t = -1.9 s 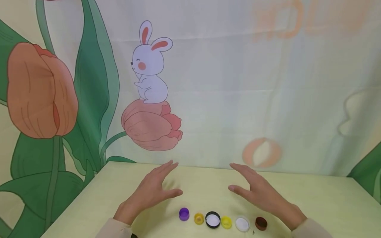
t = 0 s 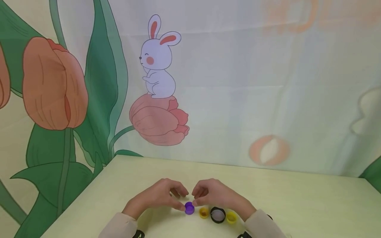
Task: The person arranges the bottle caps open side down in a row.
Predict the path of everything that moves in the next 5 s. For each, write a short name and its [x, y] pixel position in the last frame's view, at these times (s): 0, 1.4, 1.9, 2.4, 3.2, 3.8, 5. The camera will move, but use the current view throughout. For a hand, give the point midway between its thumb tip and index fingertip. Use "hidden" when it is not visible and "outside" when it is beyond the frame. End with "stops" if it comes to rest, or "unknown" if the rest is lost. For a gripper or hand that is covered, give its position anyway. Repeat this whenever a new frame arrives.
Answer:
purple bottle cap: [189, 208] [189, 207] [188, 197] [186, 193] [187, 187] stops
left hand: [187, 196] [187, 199] [188, 191] [186, 189] [186, 184] stops
right hand: [192, 194] [192, 200] [190, 192] [188, 187] [190, 184] [191, 182] [190, 180]

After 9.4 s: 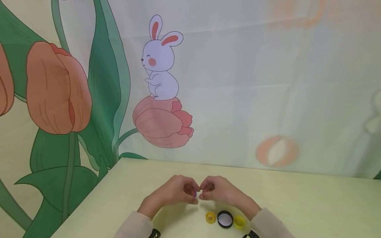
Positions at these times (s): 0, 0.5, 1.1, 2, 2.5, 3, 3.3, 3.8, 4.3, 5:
orange-yellow bottle cap: [211, 218] [211, 218] [211, 218] [210, 216] [210, 216] [209, 211] [208, 202] [207, 197] [208, 193] [211, 192]
left hand: [198, 191] [203, 198] [205, 205] [205, 209] [205, 209] [205, 207] [207, 198] [207, 193] [207, 190] [208, 187]
right hand: [199, 188] [207, 196] [211, 205] [212, 209] [211, 210] [210, 206] [209, 198] [209, 192] [210, 190] [213, 189]

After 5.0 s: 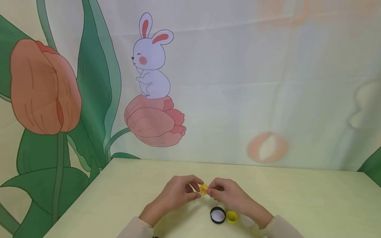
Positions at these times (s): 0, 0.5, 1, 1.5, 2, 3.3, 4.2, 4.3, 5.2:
right hand: [206, 186] [206, 186] [204, 184] [204, 183] [202, 179] [199, 184] stops

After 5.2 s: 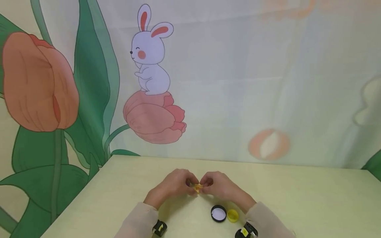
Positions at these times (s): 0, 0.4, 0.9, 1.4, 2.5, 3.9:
black bottle cap with white liner: [218, 214] [218, 214] [218, 214] [218, 214] [218, 212] [215, 196]
left hand: [197, 184] [198, 183] [208, 189] [210, 197] [210, 203] [210, 191]
right hand: [200, 184] [201, 185] [209, 192] [214, 200] [219, 206] [215, 191]

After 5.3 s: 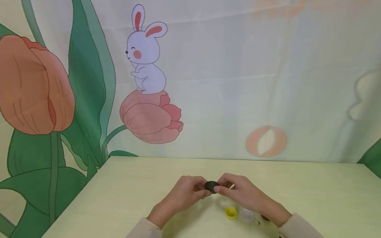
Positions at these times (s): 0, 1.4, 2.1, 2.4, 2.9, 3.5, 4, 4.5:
black bottle cap with white liner: [212, 187] [213, 186] [212, 184] [213, 183] [215, 180] [211, 178] [211, 181] [211, 184]
left hand: [209, 187] [212, 181] [211, 182] [210, 180] [213, 177] [209, 175] [208, 178] [208, 182]
right hand: [214, 184] [215, 180] [212, 181] [213, 180] [215, 176] [211, 174] [211, 178] [212, 181]

